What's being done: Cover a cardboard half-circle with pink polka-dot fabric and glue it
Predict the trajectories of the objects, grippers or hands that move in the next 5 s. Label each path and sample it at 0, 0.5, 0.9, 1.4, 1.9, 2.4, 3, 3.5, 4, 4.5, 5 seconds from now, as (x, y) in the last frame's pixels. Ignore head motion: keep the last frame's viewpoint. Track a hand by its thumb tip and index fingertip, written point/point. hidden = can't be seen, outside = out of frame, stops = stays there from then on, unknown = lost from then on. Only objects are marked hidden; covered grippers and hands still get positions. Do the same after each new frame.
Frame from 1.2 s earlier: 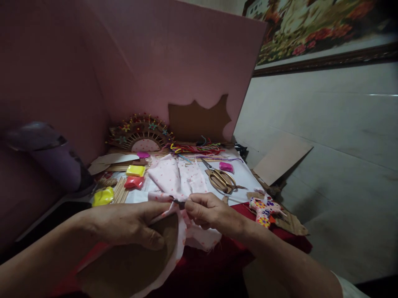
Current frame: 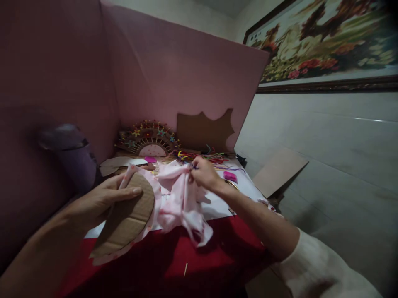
fabric-backed cardboard half-circle: (127, 215) (128, 224) (135, 212) (181, 179) (183, 178) (182, 182) (180, 179) (179, 173) (185, 180) (183, 185) (181, 180)
loose pink polka-dot fabric: (182, 199) (163, 128) (159, 153) stops
small dark thread snips: (193, 166) (176, 103) (185, 166) hidden hidden hidden hidden hidden (217, 189) stops
left hand: (145, 192)/(146, 180) (145, 196)/(147, 185) (145, 187)/(144, 185) (181, 166)/(181, 163) (175, 162)/(174, 160) (170, 167)/(175, 163) (173, 174)/(172, 168) (171, 173)/(170, 166) (177, 175)/(179, 176) (186, 193)/(192, 180) (182, 182)/(184, 176)
right hand: (189, 170)/(189, 170) (173, 107)/(169, 107) (181, 169)/(185, 166) (194, 168)/(181, 172) (187, 181)/(186, 176) (187, 183)/(187, 180) (190, 177)/(187, 182) (192, 179)/(193, 178) (199, 177)/(196, 171) (199, 181)/(189, 174) (198, 172)/(187, 173)

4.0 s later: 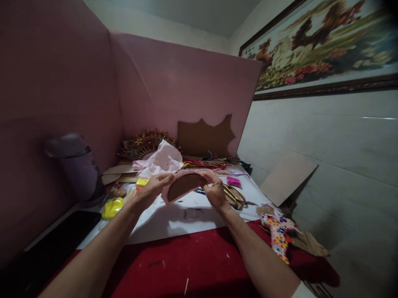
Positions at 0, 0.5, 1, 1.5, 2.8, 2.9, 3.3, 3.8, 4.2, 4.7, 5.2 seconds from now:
fabric-backed cardboard half-circle: (185, 185) (183, 190) (181, 184) (176, 183) (178, 192) (180, 194) (178, 195) (178, 188) (178, 185) (175, 178) (165, 170)
left hand: (176, 179)/(179, 181) (186, 198)/(192, 184) (182, 186)/(184, 181) (180, 179)/(183, 172) (182, 182)/(182, 171) (184, 184)/(183, 170) (186, 186)/(181, 170) (181, 180)/(181, 175) (184, 184)/(182, 176) (177, 177)/(175, 168) (168, 170)/(165, 161)
right hand: (200, 182)/(196, 176) (200, 186)/(188, 178) (197, 176)/(187, 177) (184, 195)/(190, 195) (192, 185)/(191, 178) (191, 184)/(190, 173) (179, 195)/(185, 173) (185, 190)/(188, 192) (185, 189)/(190, 188) (220, 188)/(223, 188) (213, 187)/(208, 185)

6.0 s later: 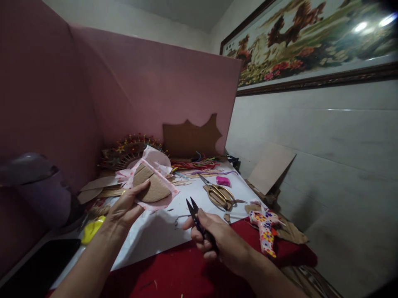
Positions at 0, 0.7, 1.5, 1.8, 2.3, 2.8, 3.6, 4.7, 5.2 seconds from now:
fabric-backed cardboard half-circle: (152, 185) (156, 187) (158, 188) (158, 189) (158, 189) (159, 191) (160, 192) (162, 195) (163, 195)
left hand: (149, 183)/(152, 176) (153, 185)/(157, 176) (157, 187)/(161, 176) (157, 187)/(162, 176) (158, 187)/(162, 175) (160, 188)/(163, 174) (161, 189)/(164, 176) (164, 192)/(167, 183) (165, 192)/(170, 183)

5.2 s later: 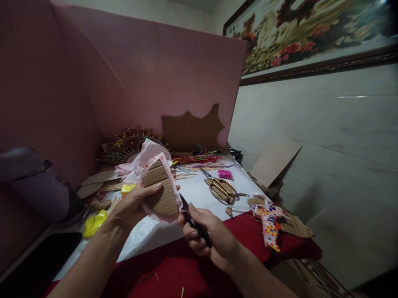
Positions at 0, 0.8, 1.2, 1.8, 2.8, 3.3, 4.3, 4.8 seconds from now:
small dark thread snips: (192, 219) (192, 218) (192, 220) (192, 218) (191, 215) (191, 211) stops
left hand: (163, 187)/(169, 177) (165, 187)/(168, 176) (165, 188)/(167, 176) (167, 189)/(168, 180) stops
right hand: (190, 202)/(181, 221) (191, 200)/(182, 221) (188, 202)/(182, 220) (190, 200)/(185, 220) (191, 199)/(186, 219) (192, 199)/(187, 216) stops

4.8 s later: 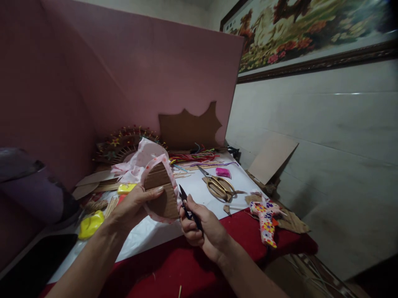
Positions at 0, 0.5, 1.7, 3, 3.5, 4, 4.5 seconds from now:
fabric-backed cardboard half-circle: (160, 190) (161, 191) (164, 195) (164, 197) stops
left hand: (165, 191)/(167, 182) (165, 191)/(168, 183) (168, 193)/(171, 183) (170, 196)/(170, 175) stops

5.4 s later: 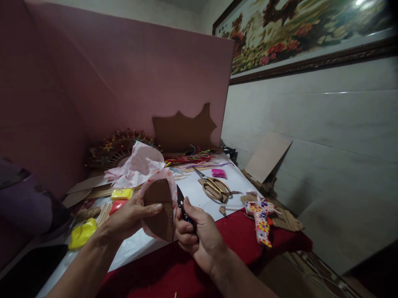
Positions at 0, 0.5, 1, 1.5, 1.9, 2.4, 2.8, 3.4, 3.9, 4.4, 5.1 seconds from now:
fabric-backed cardboard half-circle: (159, 208) (159, 211) (159, 212) (159, 213) (159, 214) (160, 216) (160, 217) (162, 207) (155, 197) (156, 196) (171, 200)
small dark thread snips: (184, 209) (184, 206) (183, 204) (184, 202) (185, 200) (187, 197) (188, 192) (199, 185) (183, 187) (182, 194) (200, 180)
left hand: (163, 208)/(165, 184) (163, 211)/(168, 186) (162, 212)/(168, 192) (161, 214)/(169, 195) (162, 215)/(171, 199) (162, 217)/(170, 203) (161, 220)/(169, 208) (164, 203)/(169, 185) (158, 191)/(158, 183) (161, 197)/(159, 180) (170, 210)/(174, 195)
right hand: (185, 195)/(179, 213) (185, 193)/(179, 212) (186, 190)/(179, 209) (187, 187)/(180, 207) (187, 186)/(180, 204) (187, 184)/(180, 200) (190, 179)/(183, 197) (189, 183)/(188, 198) (168, 198)/(177, 202) (165, 208)/(174, 205) (180, 185)/(186, 190)

